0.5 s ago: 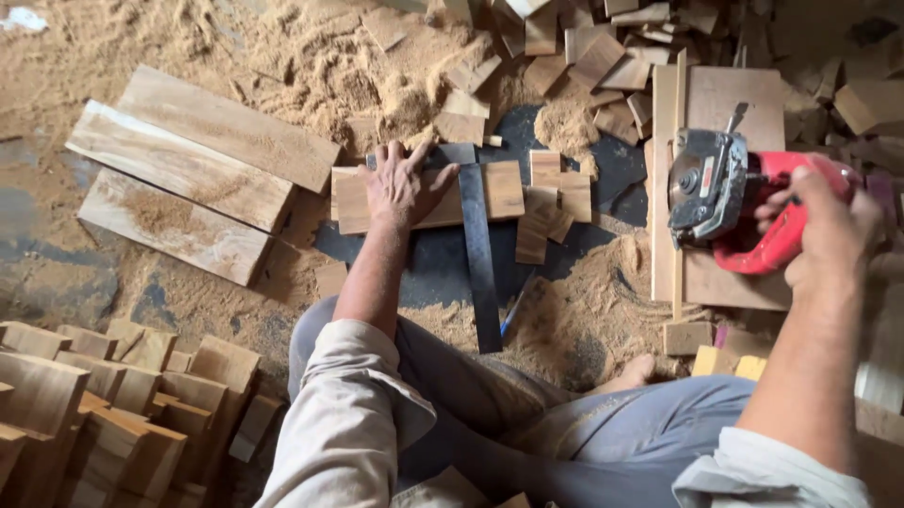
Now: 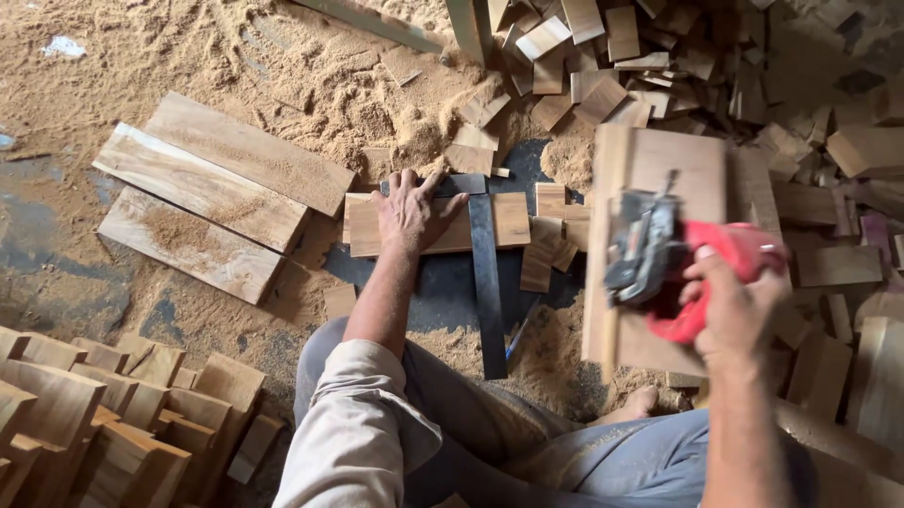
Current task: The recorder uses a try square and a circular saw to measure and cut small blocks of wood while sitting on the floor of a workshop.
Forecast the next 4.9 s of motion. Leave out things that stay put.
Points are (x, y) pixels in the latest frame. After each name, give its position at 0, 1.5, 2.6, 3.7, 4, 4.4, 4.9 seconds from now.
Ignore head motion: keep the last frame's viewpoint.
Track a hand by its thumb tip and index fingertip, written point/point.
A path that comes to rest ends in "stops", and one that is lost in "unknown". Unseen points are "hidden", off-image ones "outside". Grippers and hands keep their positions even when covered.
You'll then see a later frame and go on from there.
red circular saw with wooden base: (670, 257) (552, 258) (549, 254) (536, 227) (532, 219) (524, 202) (541, 190)
black metal try square: (483, 254) (477, 244) (475, 243) (472, 242) (471, 242) stops
left hand: (468, 198)/(440, 167) (467, 194)/(428, 171) (464, 193)/(424, 172) (459, 193)/(419, 175) stops
right hand: (702, 248)/(717, 234) (578, 268)/(576, 274) (576, 266)/(574, 268) (563, 228)/(562, 226) (562, 218)/(560, 215) (555, 197)/(554, 192) (580, 171)/(582, 161)

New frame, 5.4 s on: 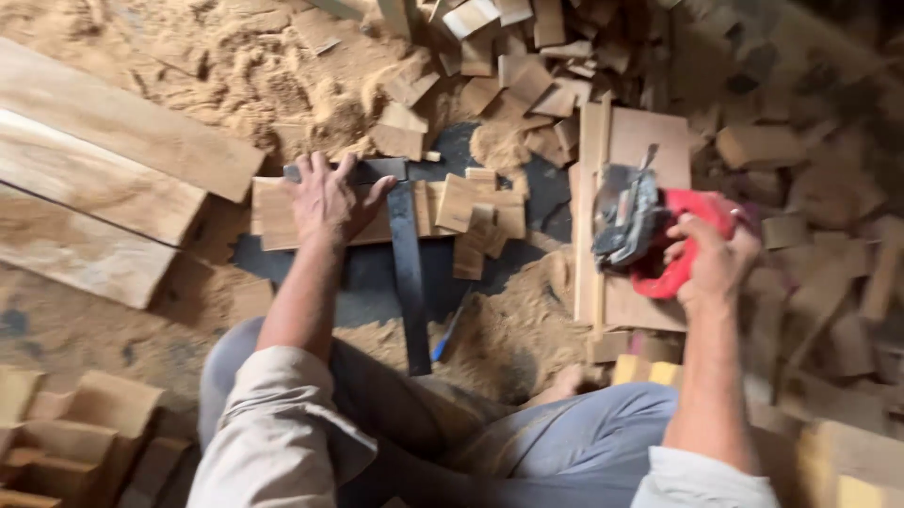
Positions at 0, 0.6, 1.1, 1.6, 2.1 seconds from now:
red circular saw with wooden base: (650, 223) (658, 200) stops
black metal try square: (405, 243) (413, 242) (412, 244) (413, 234) (547, 181)
small wooden offcut block: (456, 203) (456, 203) (515, 95) hidden hidden
left hand: (398, 184)/(353, 157) (394, 182)/(350, 157) (397, 181)/(353, 157) (392, 188)/(351, 159) (354, 235)/(362, 160)
right hand: (689, 216)/(700, 199) (569, 206)/(588, 181) (475, 174)/(517, 94) (413, 306)/(420, 301) (501, 282)/(512, 278)

